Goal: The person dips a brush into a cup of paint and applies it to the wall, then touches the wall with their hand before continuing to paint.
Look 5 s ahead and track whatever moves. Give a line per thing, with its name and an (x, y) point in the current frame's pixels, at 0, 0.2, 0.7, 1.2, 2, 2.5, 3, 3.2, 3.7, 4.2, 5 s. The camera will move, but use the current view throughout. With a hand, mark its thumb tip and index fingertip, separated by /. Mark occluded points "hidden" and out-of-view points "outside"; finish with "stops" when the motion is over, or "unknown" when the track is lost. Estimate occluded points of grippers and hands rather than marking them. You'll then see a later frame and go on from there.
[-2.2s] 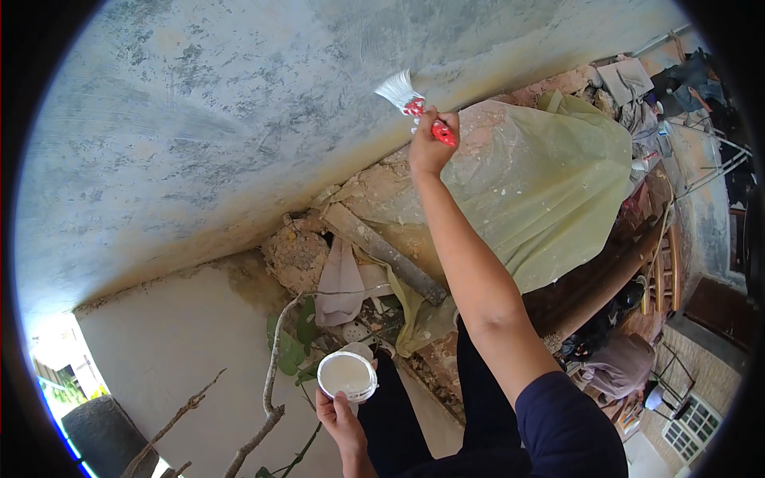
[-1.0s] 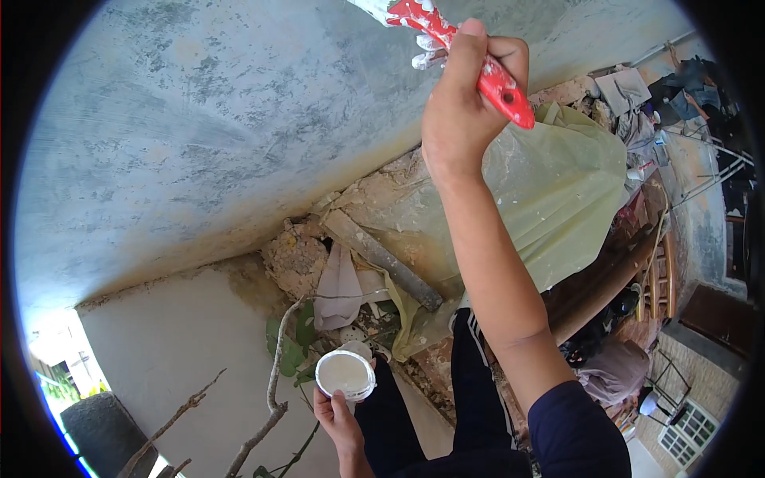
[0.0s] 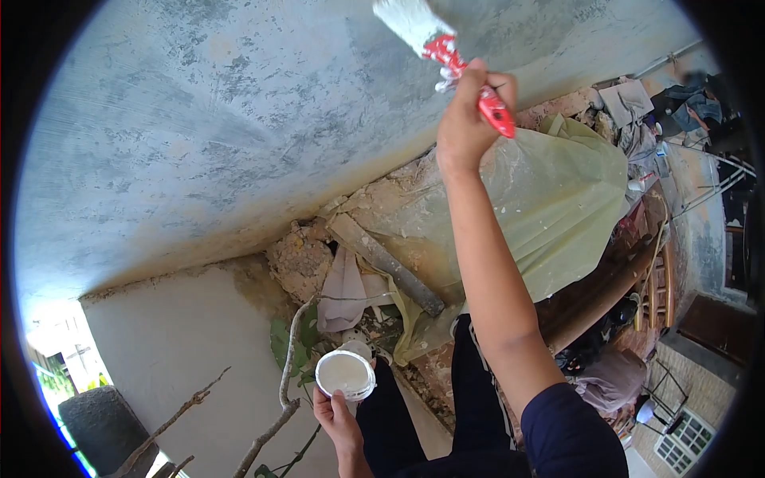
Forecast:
red-handled paintbrush: (445, 55) (442, 103) (435, 127) (433, 120) (425, 126) (429, 89) (476, 1) (448, 80) hidden outside outside
white paint cup: (345, 374) (345, 375) (343, 377) (338, 376) (342, 376) (345, 377) (338, 381) (342, 382) (337, 385) (335, 385) (324, 389)
right hand: (475, 64)/(474, 87) (459, 107)/(460, 122) (452, 126)/(449, 138) (449, 118)/(448, 130) (444, 124)/(441, 140) (460, 100)/(453, 116) (521, 26)/(513, 45) (476, 92)/(471, 106) unknown

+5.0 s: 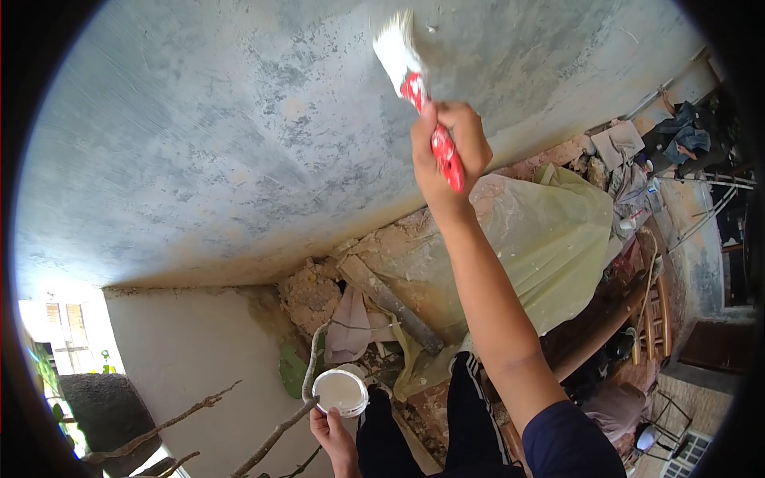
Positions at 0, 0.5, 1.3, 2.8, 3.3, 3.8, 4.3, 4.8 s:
red-handled paintbrush: (416, 93) (425, 106) (472, 107) (444, 172) (501, 112) (441, 180) (502, 120) (495, 137)
white paint cup: (339, 392) (341, 393) (345, 393) (358, 391) (363, 386) (356, 389) (360, 382) (361, 378)
left hand: (332, 407)/(332, 397) (333, 408)/(333, 397) (336, 408)/(337, 399) (349, 404)/(348, 393) (353, 400)/(356, 392) (347, 401)/(344, 388) (350, 395)/(352, 386) (352, 393)/(350, 380)
right hand: (422, 105)/(435, 117) (424, 119)/(435, 124) (503, 112)/(495, 124) (459, 174)/(457, 184) (524, 130)/(516, 141) (461, 182)/(455, 192) (526, 122)/(519, 133) (516, 135)/(511, 147)

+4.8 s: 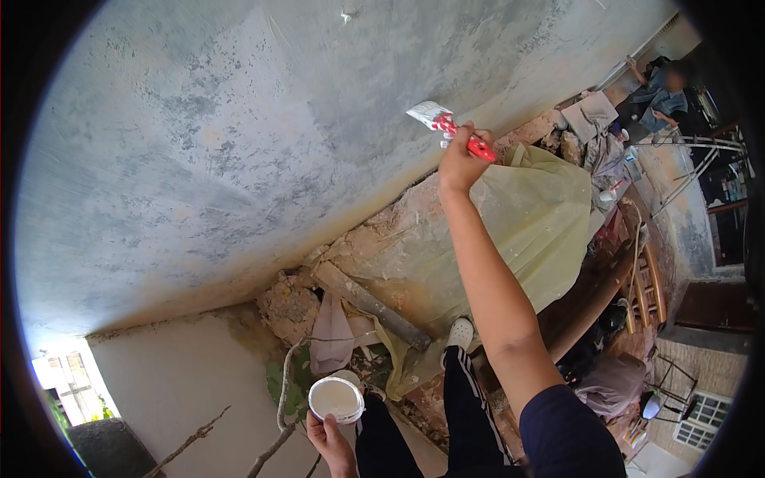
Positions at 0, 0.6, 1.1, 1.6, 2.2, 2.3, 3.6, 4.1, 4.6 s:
red-handled paintbrush: (447, 127) (473, 127) (589, 106) (491, 437) outside outside hidden hidden hidden
white paint cup: (336, 399) (341, 400) (346, 420) outside outside outside outside outside outside
left hand: (329, 415)/(325, 402) (333, 415)/(332, 404) (340, 437)/(347, 427) outside outside outside outside outside outside
right hand: (471, 122)/(466, 136) (496, 123)/(492, 135) (636, 124)/(618, 126) (546, 410)/(521, 444) outside (630, 477)/outside unknown

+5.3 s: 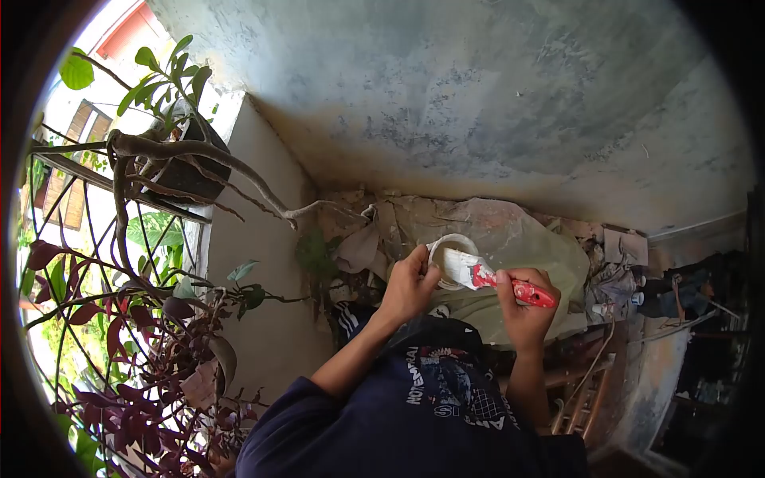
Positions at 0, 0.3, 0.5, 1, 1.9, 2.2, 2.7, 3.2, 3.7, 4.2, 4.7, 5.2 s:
red-handled paintbrush: (488, 277) (491, 273) (486, 274) (488, 277) (507, 271) (505, 275) (505, 279) (505, 276) (491, 276) stops
white paint cup: (453, 262) (459, 258) (460, 260) (460, 265) (459, 256) (460, 256) (457, 258) (456, 257) (462, 253) (461, 248) stops
left hand: (435, 266)/(429, 267) (440, 261)/(430, 266) (442, 262)/(433, 269) (441, 266)/(433, 272) (441, 259)/(435, 265) (442, 260)/(439, 264) (440, 264)/(437, 266) (441, 262)/(439, 265) (442, 259)/(434, 265) (445, 254)/(440, 261) (447, 253)/(448, 256) (447, 253)/(445, 256)
right hand: (501, 274)/(508, 279) (503, 266)/(509, 275) (495, 267)/(503, 274) (489, 271)/(499, 277) (535, 266)/(531, 276) (539, 273)/(531, 282) (534, 277)/(527, 284) (537, 279)/(528, 286) (521, 278)/(512, 282) stops

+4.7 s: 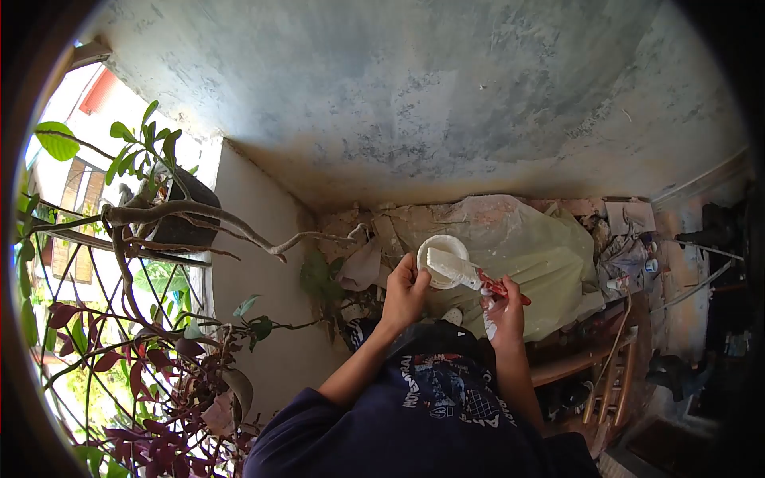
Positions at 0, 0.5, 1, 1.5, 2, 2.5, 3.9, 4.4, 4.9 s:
red-handled paintbrush: (479, 280) (476, 279) (476, 274) (476, 270) (475, 271) (470, 267) (477, 272) (483, 254) (471, 120)
white paint cup: (442, 262) (443, 260) (445, 254) (444, 248) (445, 250) (444, 253) (446, 254) (429, 249) (406, 248)
left hand: (426, 269)/(427, 271) (427, 269)/(426, 272) (428, 261)/(428, 259) (426, 252)/(424, 238) (428, 255)/(424, 239) (435, 259)/(429, 241) (429, 260)/(427, 261) (414, 257)/(414, 258) (396, 255)/(398, 256)
right hand: (509, 276)/(501, 282) (506, 278)/(499, 283) (505, 267)/(493, 275) (506, 266)/(495, 271) (505, 267)/(497, 271) (498, 266)/(485, 267) (504, 268)/(493, 271) (509, 257)/(499, 261) (489, 131)/(483, 136)

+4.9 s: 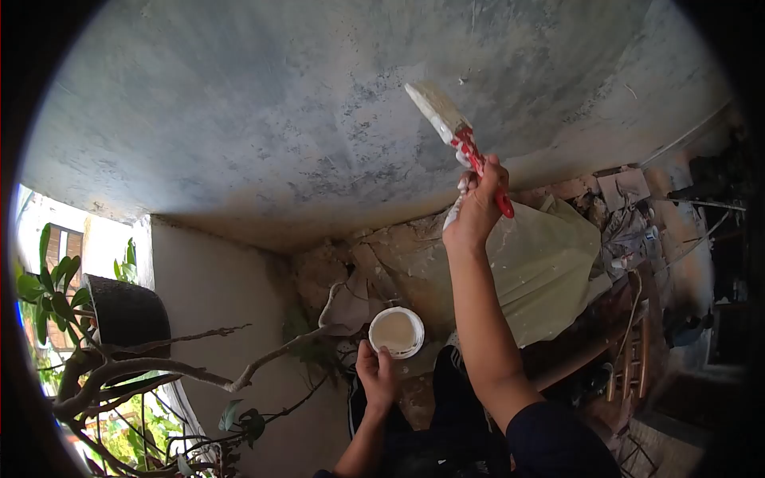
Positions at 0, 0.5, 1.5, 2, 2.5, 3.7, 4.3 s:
red-handled paintbrush: (463, 142) (424, 146) (410, 164) (440, 113) (421, 188) (428, 153) (419, 197)
white paint cup: (396, 333) (379, 338) (371, 337) (374, 338) (371, 340) stops
left hand: (384, 347)/(388, 346) (368, 350)/(371, 350) (362, 347)/(364, 348) (363, 349)/(366, 351) (361, 348)/(363, 350) stops
right hand: (495, 157)/(485, 165) (442, 156)/(439, 164) (426, 169)/(423, 180) (464, 126)/(459, 137) (434, 188)/(430, 197) (442, 159)/(440, 167) (429, 198)/(427, 204)

